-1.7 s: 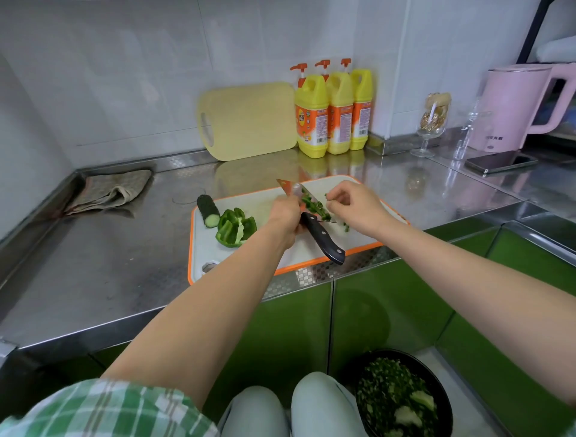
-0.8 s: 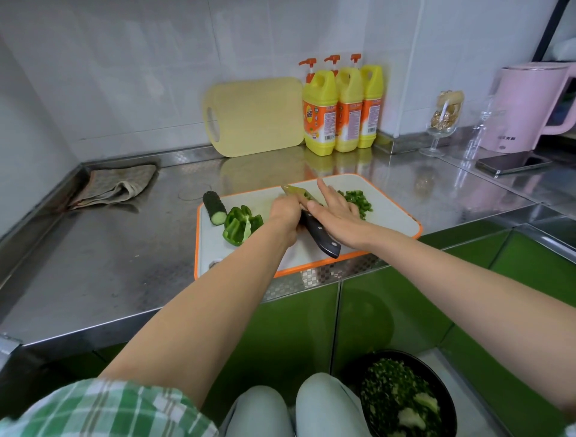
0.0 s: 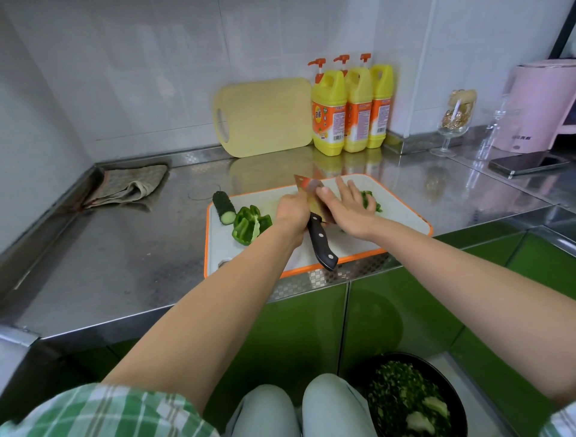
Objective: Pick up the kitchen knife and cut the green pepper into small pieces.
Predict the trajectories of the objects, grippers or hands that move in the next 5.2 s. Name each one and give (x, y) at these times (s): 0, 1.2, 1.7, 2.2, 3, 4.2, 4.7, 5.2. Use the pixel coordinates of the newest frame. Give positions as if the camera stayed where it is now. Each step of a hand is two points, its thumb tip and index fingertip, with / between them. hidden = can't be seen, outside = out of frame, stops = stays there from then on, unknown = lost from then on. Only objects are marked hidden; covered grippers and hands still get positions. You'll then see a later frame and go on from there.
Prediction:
kitchen cleaver with black handle: (314, 211) (301, 209) (358, 175) (391, 185) (383, 189) (382, 190) (378, 173) (357, 208)
pile of diced green pepper: (370, 201) (370, 201) (370, 201) (370, 201) (370, 201) (370, 201) (370, 201) (369, 215)
thin green pepper strips: hidden hidden hidden (339, 204) (348, 188) (356, 211) (323, 184) (294, 203)
left hand: (305, 197)/(312, 205) (284, 190)/(291, 201) (326, 175)/(334, 176) (328, 202)/(342, 197) (335, 193)/(338, 189) (356, 210)/(357, 204) (311, 167)/(314, 172) (284, 189)/(284, 197)
right hand: (322, 192)/(330, 182) (330, 188)/(326, 184) (363, 178)/(357, 185) (396, 197)/(394, 210) (390, 197)/(390, 207) (391, 200)/(389, 207) (381, 179)/(381, 193) (366, 208)/(372, 217)

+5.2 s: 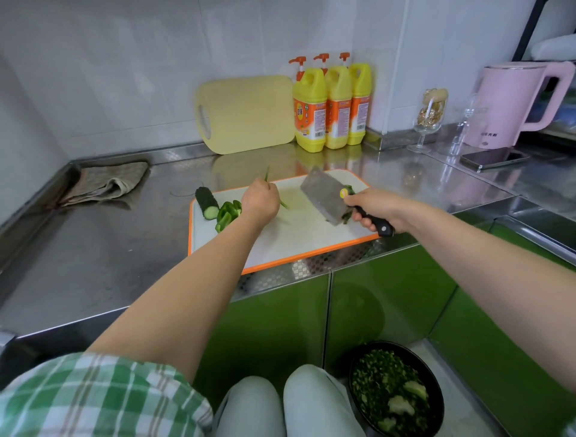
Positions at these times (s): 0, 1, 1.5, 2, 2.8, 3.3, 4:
kitchen cleaver with black handle: (337, 200) (321, 193) (319, 195) (321, 193) (300, 198) (337, 194) (309, 200)
thin green pepper strips: (277, 197) (282, 216) (283, 223) (290, 219) (285, 219) (286, 220) (288, 216)
left hand: (266, 184)/(267, 192) (273, 201)/(281, 196) (280, 214)/(284, 211) (284, 218)/(272, 217) (278, 216)/(274, 218) (278, 214)/(276, 217) (283, 215)/(281, 212)
right hand: (346, 200)/(351, 209) (333, 200)/(334, 212) (338, 216)/(338, 224) (326, 197)/(333, 213) (310, 203)/(314, 210) (348, 200)/(346, 207) (324, 209)/(324, 217)

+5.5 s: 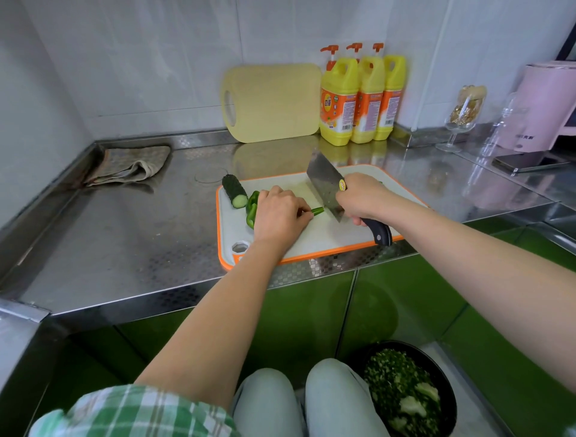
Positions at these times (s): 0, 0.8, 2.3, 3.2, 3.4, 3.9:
kitchen cleaver with black handle: (334, 190) (328, 196) (321, 196) (319, 200) (321, 193) (320, 195)
left hand: (311, 208)/(307, 208) (306, 208)/(306, 211) (302, 209)/(303, 213) (300, 214)/(299, 217) stops
right hand: (350, 200)/(348, 209) (345, 205)/(343, 211) (338, 205)/(335, 213) (336, 207)/(336, 214) (336, 201)/(332, 205) (334, 202)/(331, 207)

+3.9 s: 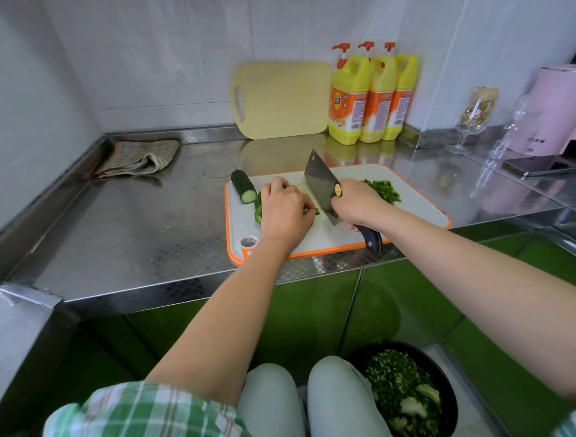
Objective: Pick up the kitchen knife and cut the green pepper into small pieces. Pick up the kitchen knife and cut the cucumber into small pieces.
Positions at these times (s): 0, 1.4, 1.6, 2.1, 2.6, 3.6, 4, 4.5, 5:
kitchen cleaver with black handle: (329, 192) (324, 199) (330, 193) (327, 207) (350, 196) (387, 187) (377, 185) (360, 196) (359, 201)
large green pepper piece: (258, 211) (258, 211) (258, 211) (290, 207) (293, 205) (267, 208) (267, 208) (275, 208) (284, 209)
left hand: (305, 211)/(306, 214) (300, 210)/(297, 217) (302, 209)/(298, 214) (298, 204)/(288, 198) (299, 209)/(285, 195) (321, 196)/(321, 197) (318, 195)/(319, 197) (307, 190)/(298, 186) (304, 221)/(277, 195)
right hand: (343, 200)/(340, 205) (338, 207)/(336, 213) (345, 204)/(341, 210) (339, 217)/(335, 222) (363, 205)/(365, 207) (399, 192)/(403, 188) (390, 190)/(391, 188) (378, 204)/(380, 204) (372, 207)/(374, 214)

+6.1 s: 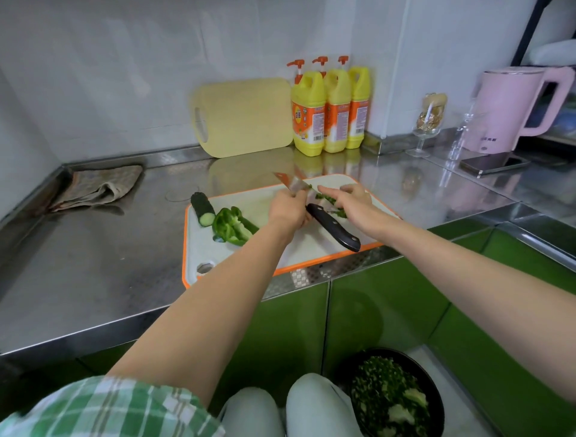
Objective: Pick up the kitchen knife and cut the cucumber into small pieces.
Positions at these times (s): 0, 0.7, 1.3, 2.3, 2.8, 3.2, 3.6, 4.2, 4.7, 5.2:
kitchen cleaver with black handle: (310, 204) (308, 208) (294, 206) (297, 215) (302, 213) (297, 197) (296, 212) (294, 214) (293, 218) (287, 217)
large green pepper piece: (236, 228) (236, 228) (236, 228) (251, 228) (273, 222) stops
left hand: (301, 195)/(305, 212) (298, 200)/(298, 210) (287, 195)/(290, 209) (252, 234)/(241, 212) (278, 233)/(257, 204) (279, 233)/(257, 208) (279, 234)/(260, 205) (277, 235)/(257, 208) (278, 234)/(258, 207) (275, 238)/(261, 213)
right hand: (318, 186)/(331, 198) (330, 199)/(330, 196) (293, 201)/(293, 194) (310, 223)/(317, 231) (316, 225)/(316, 238) (309, 204)/(306, 202) (309, 217)/(306, 215) (310, 221)/(309, 227) (314, 232)/(314, 236) (310, 234)/(309, 239)

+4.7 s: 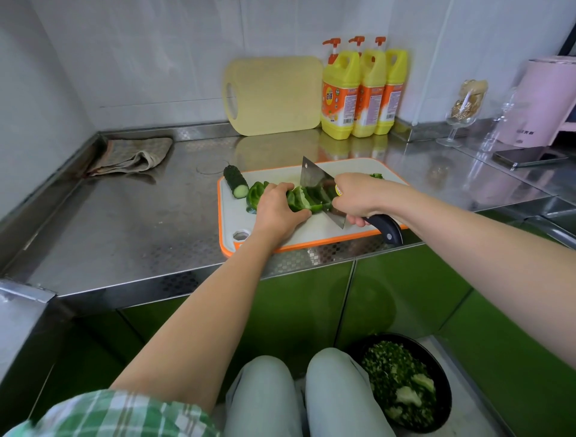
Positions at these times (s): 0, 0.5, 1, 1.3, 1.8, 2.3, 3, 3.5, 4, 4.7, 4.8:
kitchen cleaver with black handle: (328, 194) (322, 193) (327, 179) (327, 189) (321, 193) (317, 185) (324, 191) (318, 193) (314, 187) (323, 185) (321, 186)
right hand: (349, 208)/(348, 213) (345, 211)/(341, 216) (345, 187)/(339, 190) (350, 208)/(345, 208) (343, 207)/(338, 215) (333, 209)/(330, 208) (345, 207)/(342, 208) (342, 206)/(337, 215) (333, 213)/(330, 207) (344, 200)/(337, 200) (342, 202)/(337, 203)

